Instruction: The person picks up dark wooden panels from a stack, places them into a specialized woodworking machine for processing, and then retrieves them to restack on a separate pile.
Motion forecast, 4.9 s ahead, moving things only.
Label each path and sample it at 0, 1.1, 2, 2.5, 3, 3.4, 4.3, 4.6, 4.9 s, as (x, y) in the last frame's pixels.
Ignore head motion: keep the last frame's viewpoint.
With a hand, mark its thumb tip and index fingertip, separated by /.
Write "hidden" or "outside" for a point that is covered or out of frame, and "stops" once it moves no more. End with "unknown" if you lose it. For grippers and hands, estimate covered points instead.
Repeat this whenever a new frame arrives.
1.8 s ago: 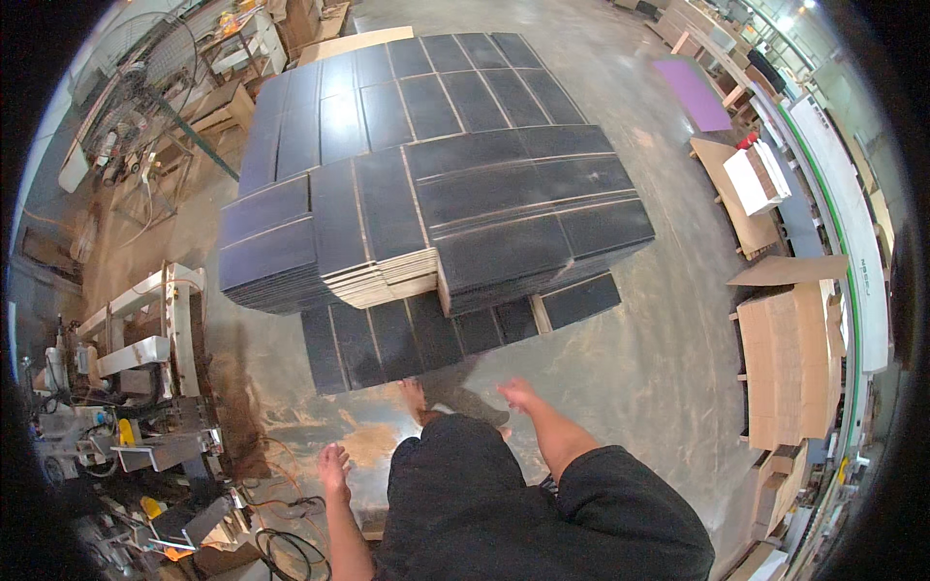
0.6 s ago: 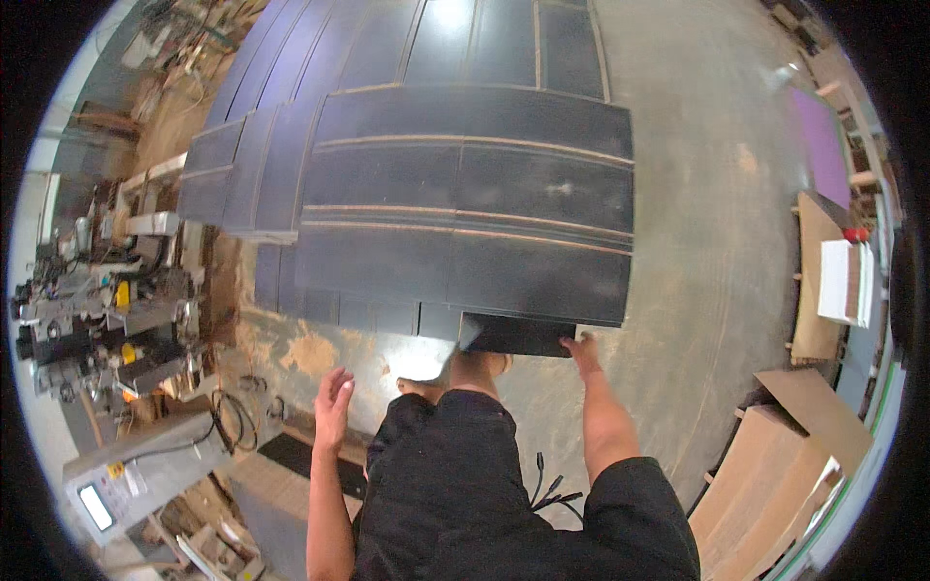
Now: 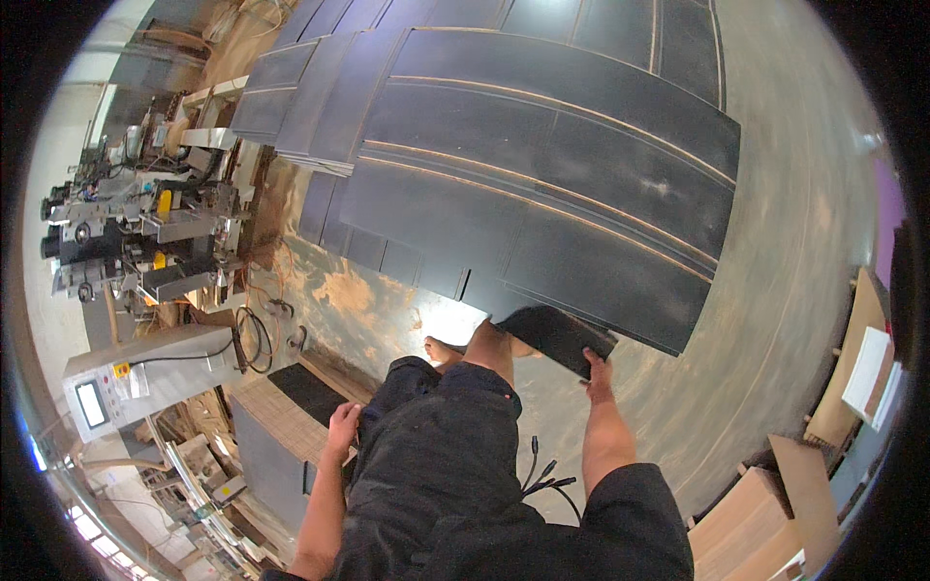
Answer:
bundle of plain dark panels: (559, 337) (520, 326) (247, 321) (176, 337) (163, 339) (161, 347) (142, 333) (124, 351) (100, 343)
left hand: (357, 407)/(359, 406) (376, 406)/(377, 403) (239, 347)/(262, 335) (211, 365)/(219, 334) (193, 361)/(195, 334) (191, 370)/(193, 340) (168, 354)/(167, 331) (146, 359)/(147, 340) (122, 365)/(124, 351)
right hand: (586, 347)/(596, 348) (557, 356)/(581, 347) (229, 311)/(237, 272) (148, 338)/(147, 308) (135, 347)/(133, 326) (137, 353)/(135, 338) (127, 327)/(133, 343) (116, 333)/(122, 344) (90, 327)/(100, 335)

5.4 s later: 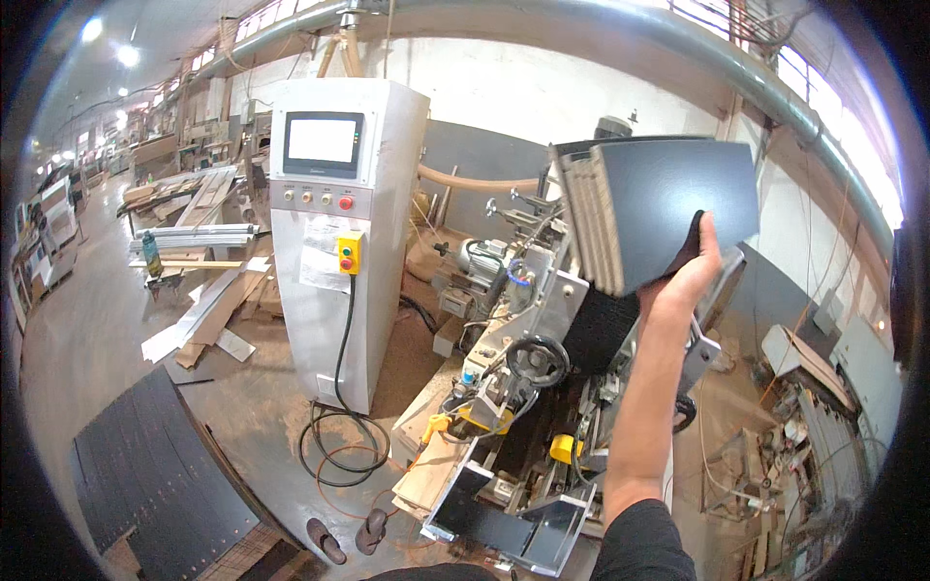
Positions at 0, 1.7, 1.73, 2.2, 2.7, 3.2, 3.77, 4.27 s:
bundle of plain dark panels: (654, 211) (605, 197) (618, 195) hidden hidden hidden hidden hidden
left hand: (314, 574)/outside outside outside outside outside outside outside outside
right hand: (711, 211)/(684, 195) (632, 188)/(655, 179) (637, 190)/(660, 180) unknown

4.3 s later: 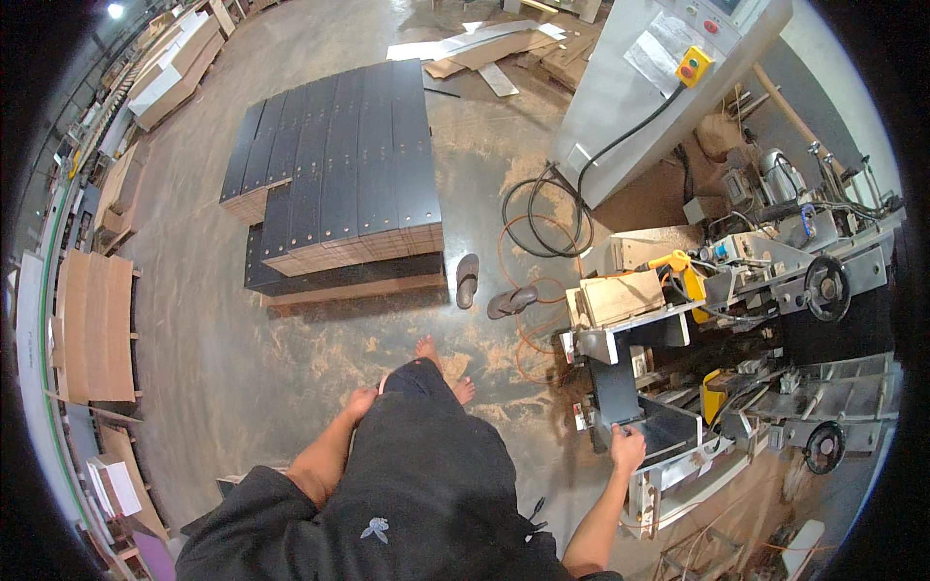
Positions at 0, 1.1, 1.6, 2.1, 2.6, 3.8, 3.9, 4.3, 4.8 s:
left hand: (374, 390)/(376, 396) (376, 346)/(382, 346) (370, 382)/(374, 379) (380, 372)/(380, 375) (384, 348)/(383, 350) (392, 359)/(390, 363) (390, 347)/(385, 349) (383, 342)/(385, 337) (354, 367)/(358, 372)

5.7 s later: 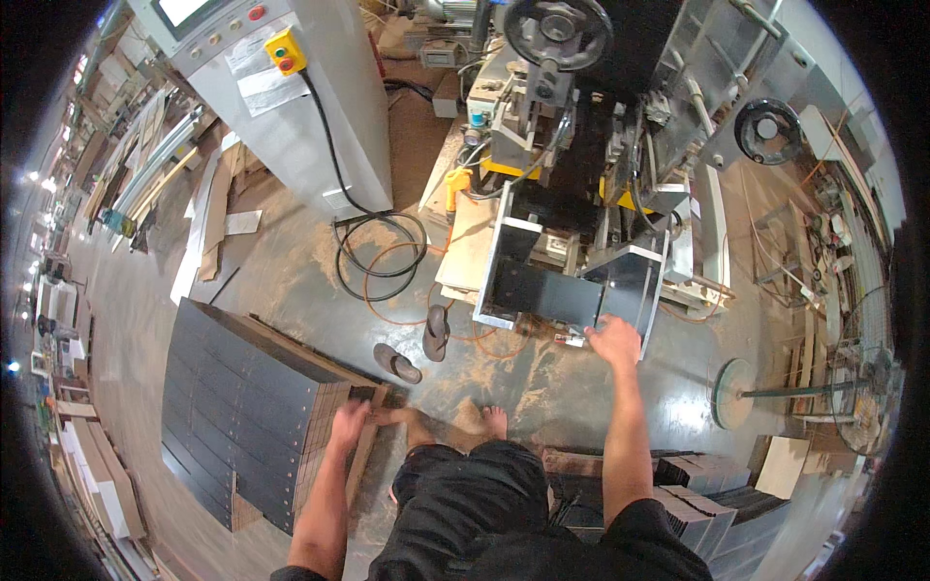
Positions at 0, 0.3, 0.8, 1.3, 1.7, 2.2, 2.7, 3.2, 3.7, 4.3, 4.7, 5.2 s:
bundle of drilled dark panels: hidden (561, 216) (561, 216) hidden hidden hidden hidden hidden (540, 293) (533, 337) (433, 421) (307, 547)
left hand: (373, 406)/(370, 412) (501, 265)/(479, 269) (495, 270)/(476, 280) (497, 267)/(475, 279) (497, 266)/(478, 278) (497, 265)/(473, 278) (500, 267)/(476, 282) (509, 265)/(490, 284) (476, 267)/(474, 282) (415, 563)/(424, 570) (443, 546)/(443, 546) outside
right hand: (595, 333)/(608, 323) (592, 327)/(604, 321) (575, 286)/(570, 289) (538, 336)/(534, 339) (543, 330)/(532, 347) (555, 323)/(535, 334) (574, 312)/(555, 301) (568, 307)/(556, 305) (594, 305)/(580, 288) (620, 330)/(601, 309) (481, 392)/(444, 384) (317, 521)/(298, 518)

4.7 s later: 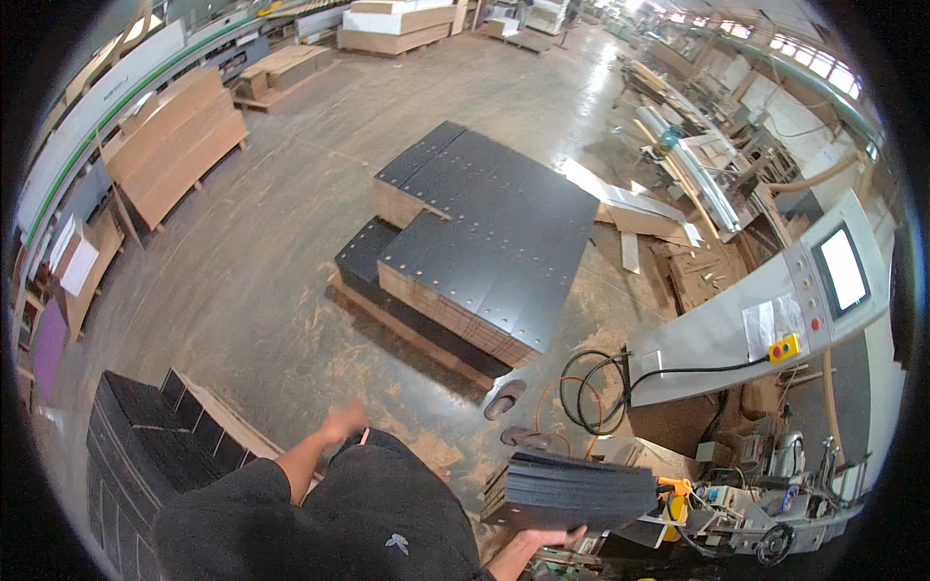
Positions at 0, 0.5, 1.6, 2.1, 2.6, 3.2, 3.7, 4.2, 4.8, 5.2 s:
bundle of drilled dark panels: (570, 494) (469, 349) (379, 205) (372, 234) (401, 250) (403, 257) (401, 252) (395, 268) (401, 260) (403, 260)
left hand: (359, 424)/(354, 420) (262, 407)/(265, 411) (369, 196)/(378, 209) (366, 227)/(370, 241) (400, 244)/(400, 249) (404, 248)/(397, 254) (407, 246)/(393, 255) (370, 266)/(366, 286) (362, 255)/(378, 272) (366, 259)/(379, 271)
right hand: (589, 530)/(583, 498) (504, 375)/(492, 343) (387, 200)/(402, 213) (471, 252)/(488, 261) (480, 268)/(496, 276) stops

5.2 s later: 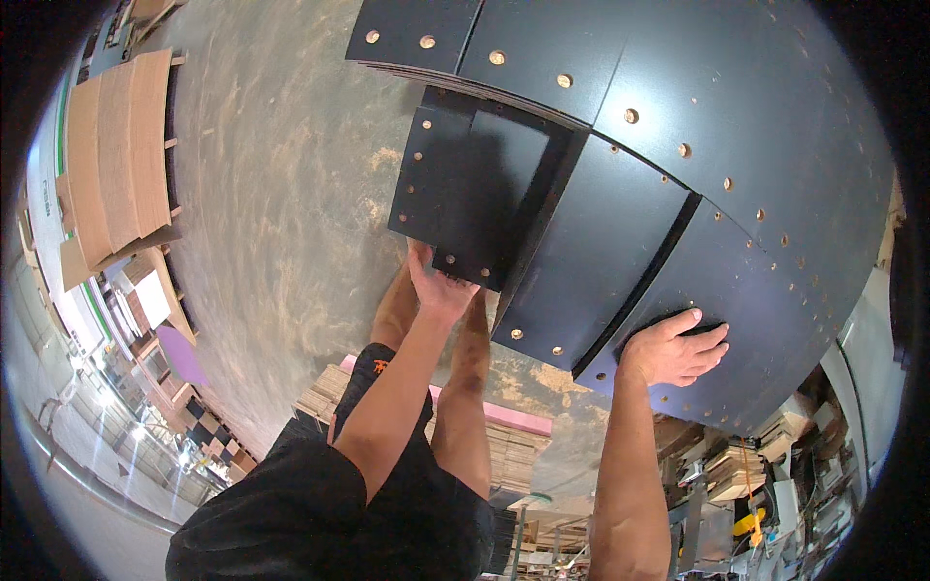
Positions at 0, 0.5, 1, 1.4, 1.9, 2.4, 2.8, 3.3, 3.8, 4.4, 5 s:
left hand: (409, 248)/(449, 236) (433, 201)/(428, 197) (496, 158)/(469, 159) (483, 182)/(462, 165) (293, 299)/(297, 302) (308, 205)/(315, 203) (338, 196)/(340, 196) (349, 299)/(351, 277) (487, 425)/(477, 406) (578, 456)/(564, 446) (700, 547)/(702, 529)

